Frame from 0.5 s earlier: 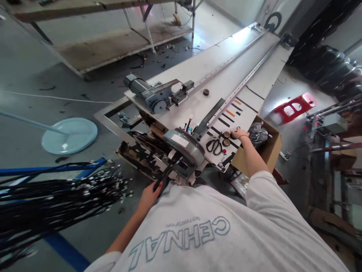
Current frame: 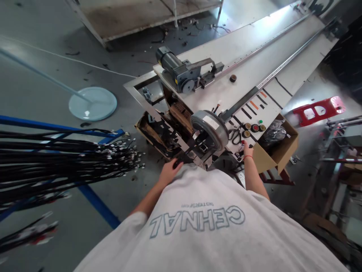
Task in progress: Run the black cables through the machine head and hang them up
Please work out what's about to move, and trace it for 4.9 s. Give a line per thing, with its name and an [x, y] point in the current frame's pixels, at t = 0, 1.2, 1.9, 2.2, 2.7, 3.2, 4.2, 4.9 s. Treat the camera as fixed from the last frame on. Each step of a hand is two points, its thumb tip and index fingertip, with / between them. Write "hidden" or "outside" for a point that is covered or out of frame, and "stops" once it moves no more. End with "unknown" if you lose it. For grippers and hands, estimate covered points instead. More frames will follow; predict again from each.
black cable harness: [186, 153] [197, 142] [190, 150] [189, 151] [189, 150] stops
left hand: [181, 164]/[179, 166] [195, 145]/[194, 149] [187, 154]/[186, 160] [187, 154]/[186, 161] [187, 154]/[186, 160] [187, 156]/[185, 161] [189, 151]/[187, 157] [187, 151]/[187, 155]

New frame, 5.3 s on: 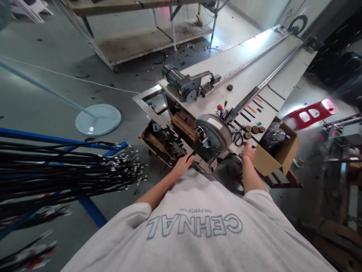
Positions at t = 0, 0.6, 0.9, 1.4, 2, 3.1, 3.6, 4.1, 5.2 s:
left hand: [194, 156]/[193, 161] [194, 157]/[193, 163] [194, 157]/[193, 162] [194, 157]/[193, 162] [196, 154]/[194, 158] [197, 150]/[197, 155] [200, 157]/[197, 160] stops

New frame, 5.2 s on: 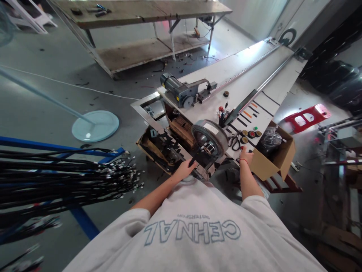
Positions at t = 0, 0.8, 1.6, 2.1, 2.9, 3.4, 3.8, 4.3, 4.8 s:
left hand: [197, 163]/[194, 167] [195, 163]/[192, 168] [193, 161]/[192, 164] [196, 164]/[193, 168] [197, 165]/[194, 169] [197, 165]/[194, 169] [197, 164]/[194, 168] [193, 160]/[193, 165] [184, 169]/[183, 175]

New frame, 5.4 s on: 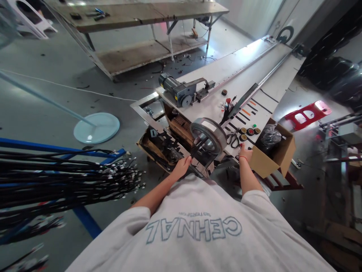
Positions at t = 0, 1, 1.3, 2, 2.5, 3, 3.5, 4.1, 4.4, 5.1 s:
black cable harness: [195, 152] [186, 159] [186, 158] [193, 152] [195, 150] [194, 151] [191, 152] [200, 147] [201, 148] [202, 144]
left hand: [190, 156]/[191, 163] [175, 176]/[169, 183] [177, 175]/[171, 182] [191, 161]/[188, 166] [196, 157]/[195, 160] [195, 160]/[193, 164] [182, 171]/[180, 175] [194, 154]/[193, 161] [195, 153]/[194, 161] [197, 148]/[195, 156]
right hand: [243, 143]/[248, 150] [243, 143]/[248, 150] [243, 144]/[248, 150] [243, 144]/[248, 150] [244, 144]/[248, 151] [246, 144]/[248, 151] [244, 144]/[248, 151] [243, 144]/[248, 151] [247, 142]/[252, 144] [220, 129]/[218, 136]

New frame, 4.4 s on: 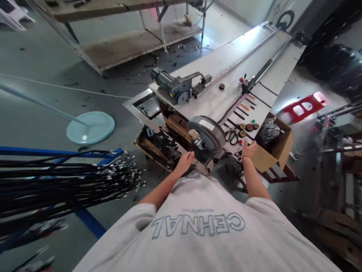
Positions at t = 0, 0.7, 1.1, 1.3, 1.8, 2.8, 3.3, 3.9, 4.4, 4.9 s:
black cable harness: [199, 147] [199, 144] [195, 149] [193, 151] [199, 144] [197, 152] [202, 149] [221, 113] stops
nearly empty tape roll: hidden hidden hidden hidden hidden hidden hidden [204, 154] [194, 173] hidden
left hand: [193, 152]/[192, 160] [195, 147]/[193, 155] [190, 157]/[189, 164] [188, 159]/[187, 166] [194, 148]/[194, 161] [193, 160]/[192, 167] [203, 154]/[194, 170] [206, 154]/[205, 159] [188, 175]/[194, 165] unknown
right hand: [246, 139]/[251, 140] [218, 127]/[216, 134] [194, 154]/[195, 154] [208, 143]/[202, 146] [197, 156]/[193, 159] [195, 160]/[193, 162] [201, 157]/[201, 163] [213, 164]/[208, 169] [203, 159]/[197, 158] [227, 160]/[222, 158]

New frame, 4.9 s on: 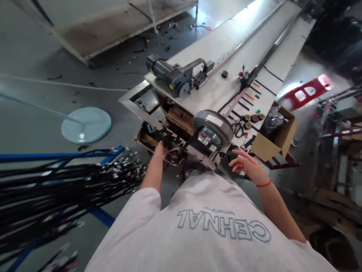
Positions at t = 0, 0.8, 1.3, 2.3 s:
right hand: [238, 156]/[231, 153] [268, 145]/[265, 144] unknown

